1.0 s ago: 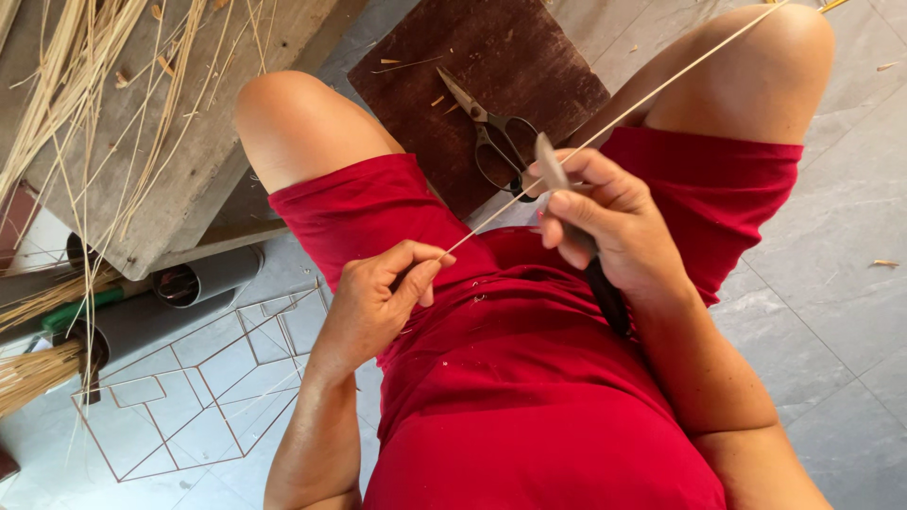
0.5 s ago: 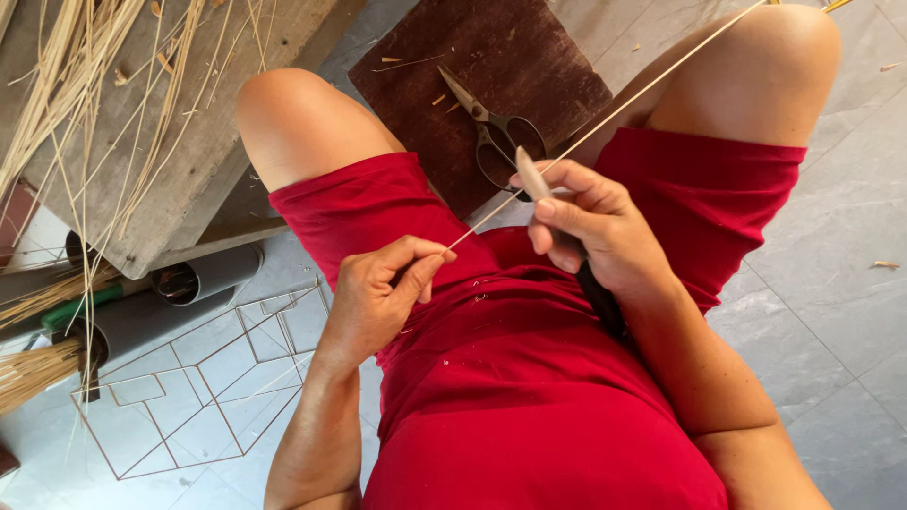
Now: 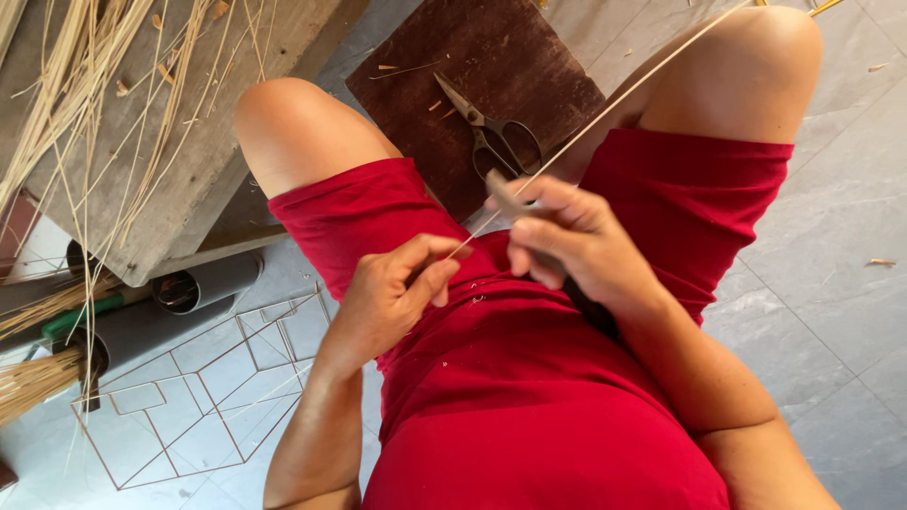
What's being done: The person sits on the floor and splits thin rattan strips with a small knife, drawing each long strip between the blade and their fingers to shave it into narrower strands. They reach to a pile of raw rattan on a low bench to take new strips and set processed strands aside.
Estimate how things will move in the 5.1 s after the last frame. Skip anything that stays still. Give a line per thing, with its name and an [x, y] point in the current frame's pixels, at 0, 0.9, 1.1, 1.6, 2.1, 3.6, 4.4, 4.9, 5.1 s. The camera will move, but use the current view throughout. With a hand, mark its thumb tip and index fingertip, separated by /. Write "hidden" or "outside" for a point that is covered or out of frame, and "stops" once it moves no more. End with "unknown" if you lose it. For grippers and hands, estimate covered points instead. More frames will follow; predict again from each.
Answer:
long thin rattan strip: [590, 123] [604, 123] [605, 119] [587, 133] [604, 133] [543, 142] [443, 92] [557, 132] [582, 140]
small black-handled knife: [550, 252] [546, 264] [554, 254] [559, 248] [587, 230] [545, 276] [569, 265] [553, 256] [552, 254]
left hand: [451, 261]/[461, 251] [456, 256]/[471, 248] [445, 255]/[460, 256] [432, 276]/[447, 266] [443, 267]/[458, 263] [471, 205]/[494, 209] [433, 121]/[454, 126] [488, 210]/[501, 211] [480, 230]/[494, 234]
right hand: [521, 225]/[499, 206] [511, 239]/[490, 220] [523, 221]/[503, 199] [529, 214]/[511, 198] [563, 188]/[545, 169] [525, 274]/[496, 238] [551, 268]/[521, 229] [532, 230]/[509, 178] [527, 222]/[505, 190]

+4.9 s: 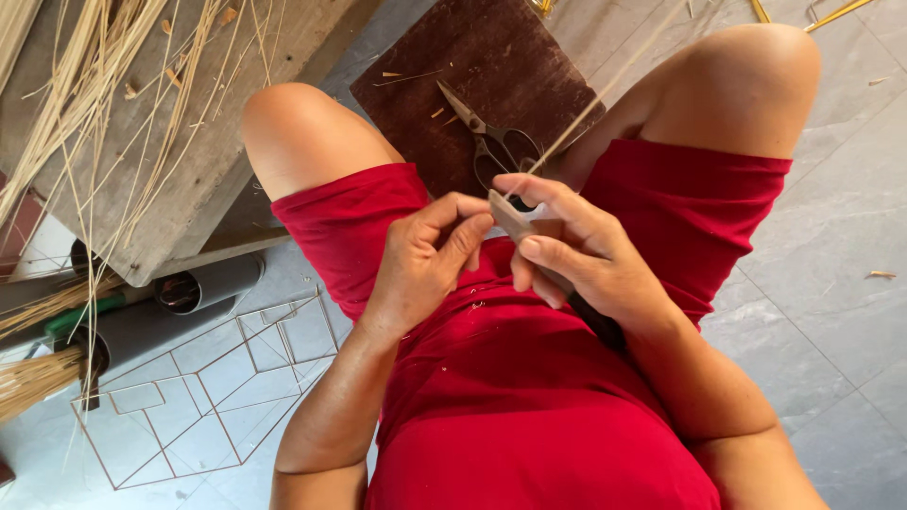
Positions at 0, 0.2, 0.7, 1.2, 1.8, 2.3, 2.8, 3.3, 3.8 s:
long thin rattan strip: [556, 144] [580, 153] [585, 147] [546, 147] [537, 139] [587, 154] [569, 150] [557, 162] [543, 137]
small black-handled knife: [550, 266] [549, 264] [587, 247] [542, 268] [531, 307] [589, 240] [552, 261] [575, 250] [538, 292]
left hand: [486, 220]/[499, 220] [478, 239]/[492, 243] [452, 254]/[466, 260] [460, 243]/[469, 237] [447, 233]/[463, 234] [418, 281]/[432, 288] [486, 240]/[497, 245] [478, 242]/[489, 245] [463, 229]/[481, 232]
right hand: [530, 240]/[507, 188] [525, 232]/[504, 200] [566, 207]/[544, 172] [520, 253]/[510, 176] [509, 303]/[469, 258] [572, 194]/[553, 172] [530, 228]/[515, 196] [556, 230]/[570, 156] [520, 294]/[485, 262]

